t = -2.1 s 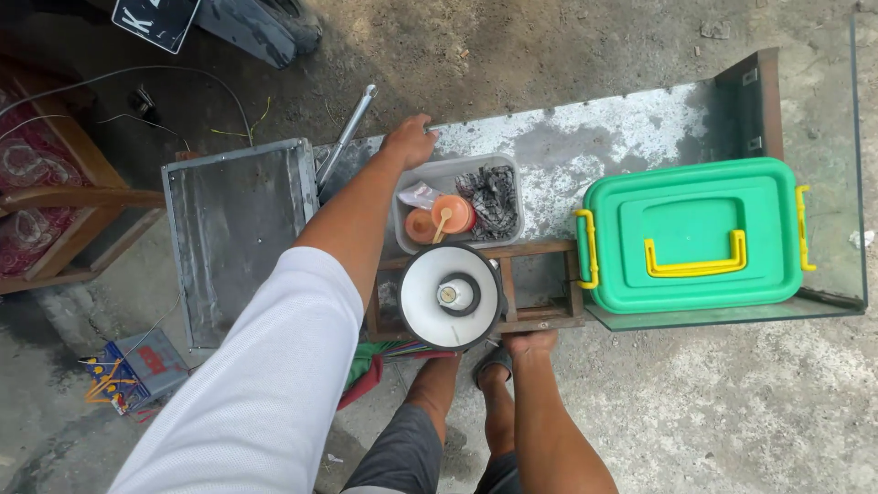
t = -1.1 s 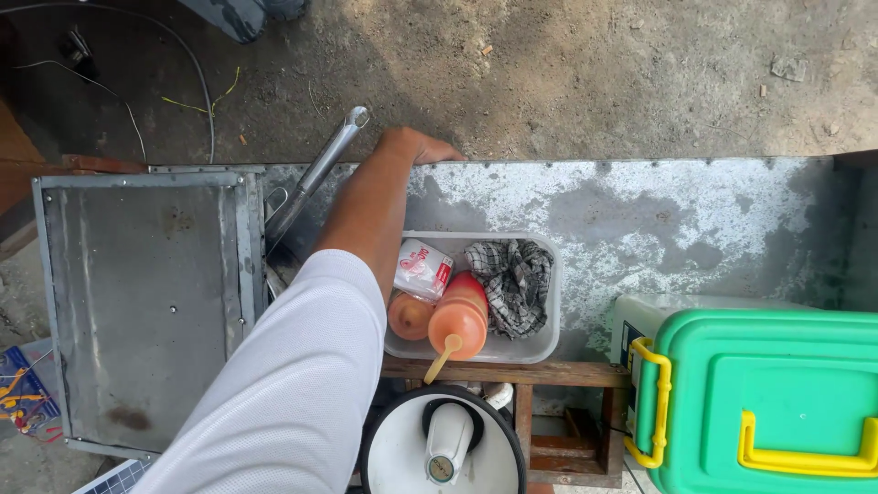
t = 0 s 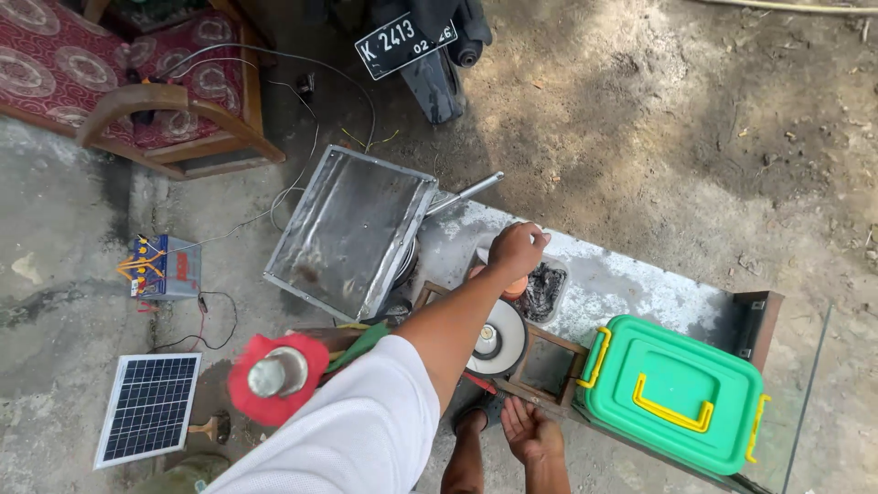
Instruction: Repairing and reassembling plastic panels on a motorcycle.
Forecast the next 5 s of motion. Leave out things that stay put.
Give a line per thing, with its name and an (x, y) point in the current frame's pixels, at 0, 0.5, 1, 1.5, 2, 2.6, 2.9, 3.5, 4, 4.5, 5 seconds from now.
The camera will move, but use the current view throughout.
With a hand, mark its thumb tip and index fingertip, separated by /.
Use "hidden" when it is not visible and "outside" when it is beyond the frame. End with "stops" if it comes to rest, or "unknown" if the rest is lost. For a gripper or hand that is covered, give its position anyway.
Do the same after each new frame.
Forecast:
left hand: (550, 237)/(539, 237) (521, 298)/(504, 268) outside/(18, 331) outside/(5, 409) (25, 364)/(58, 378) outside outside outside outside outside outside
right hand: (540, 407)/(531, 402) (578, 351)/(553, 358) outside (165, 315)/(184, 307) (217, 274)/(223, 276) (130, 229)/(145, 237) (24, 225)/(53, 233) outside outside outside outside

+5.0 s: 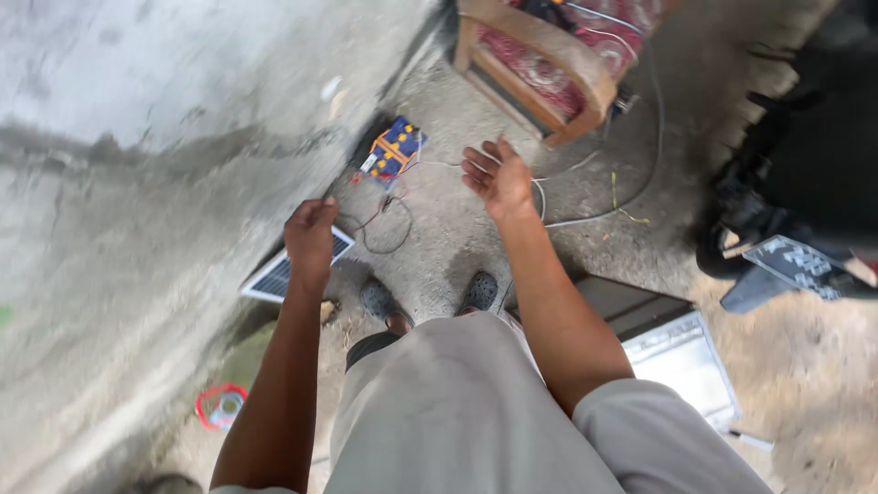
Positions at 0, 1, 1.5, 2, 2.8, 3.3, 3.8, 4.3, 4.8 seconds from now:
left hand: (333, 202)/(335, 207) (448, 165)/(446, 165) (452, 182)/(449, 185) (421, 179)/(425, 191) (458, 168)/(460, 181) (688, 55)/(674, 68) outside outside outside
right hand: (503, 138)/(483, 146) (601, 204)/(573, 199) (640, 210)/(618, 208) (625, 193)/(604, 195) (657, 230)/(635, 226) outside/(860, 187) outside outside outside

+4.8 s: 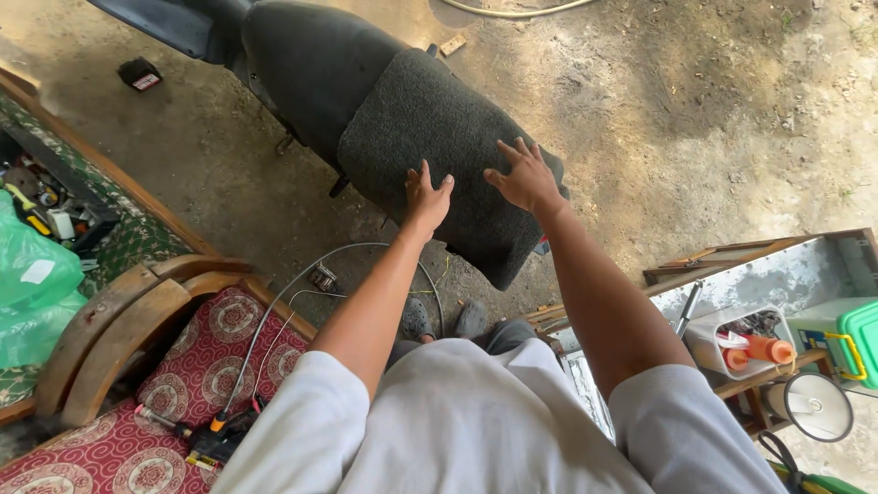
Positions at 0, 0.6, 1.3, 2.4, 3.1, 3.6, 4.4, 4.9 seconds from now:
left hand: (451, 177)/(420, 159) (464, 151)/(417, 150) (460, 149)/(411, 153) (518, 103)/(454, 121) (517, 100)/(451, 118) (402, 20)/(377, 58) outside outside
right hand: (482, 174)/(500, 139) (477, 161)/(475, 110) (498, 153)/(478, 107) outside/(556, 9) outside outside outside outside

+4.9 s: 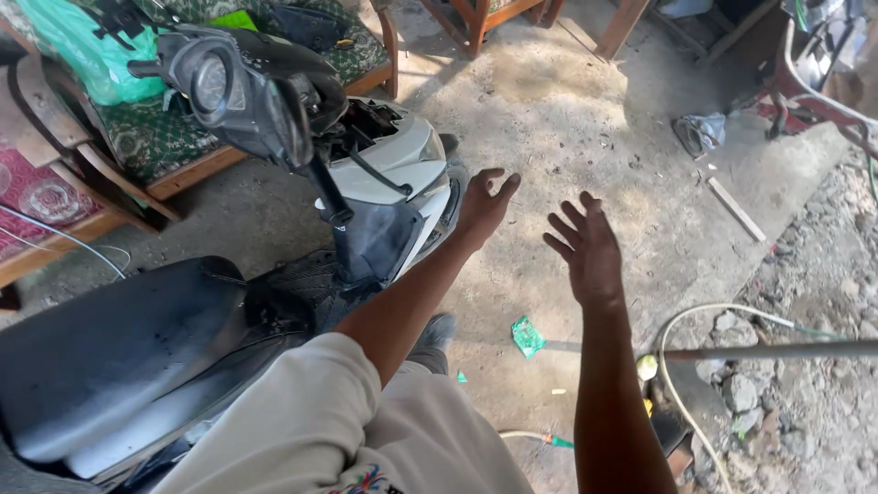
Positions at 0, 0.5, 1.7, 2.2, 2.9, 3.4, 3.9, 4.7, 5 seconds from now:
black plastic front panel: (307, 27) (307, 27) (307, 27) (307, 27) (307, 27) (311, 27) (309, 30) outside (325, 2)
left hand: (516, 180)/(500, 173) (541, 68)/(531, 78) (465, 8)/(457, 21) outside outside outside outside outside outside
right hand: (602, 207)/(584, 196) (698, 63)/(673, 78) outside outside outside (315, 0)/(319, 2) (319, 10)/(321, 7) outside outside

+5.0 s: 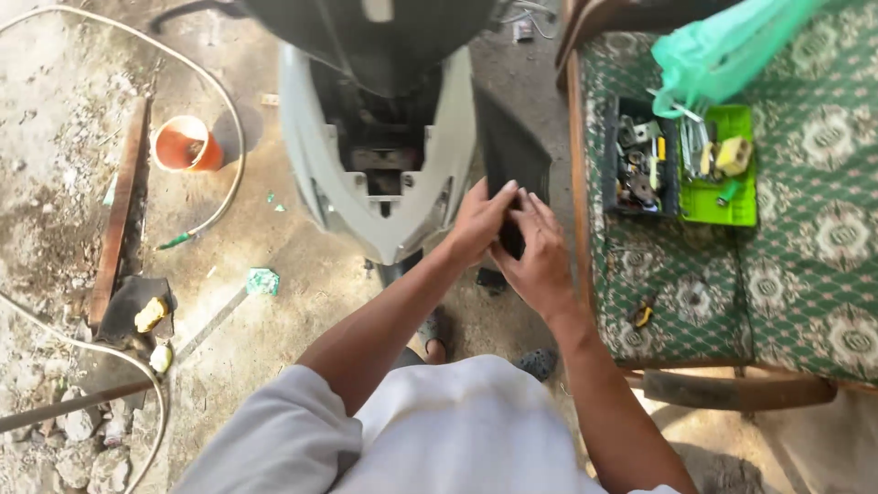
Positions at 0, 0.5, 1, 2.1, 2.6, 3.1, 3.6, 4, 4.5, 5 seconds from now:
black plastic front panel: (510, 158) (394, 178) (383, 153) (374, 136) (379, 137) (380, 139) stops
left hand: (515, 182)/(517, 179) (353, 180)/(370, 179) (344, 173)/(331, 172) (331, 148)/(308, 127) (333, 150)/(310, 128) (334, 154)/(311, 129) (334, 151)/(317, 150) stops
right hand: (497, 238)/(515, 203) (405, 205)/(460, 184) (391, 183)/(434, 145) (385, 159)/(419, 113) (392, 165)/(429, 121) stops

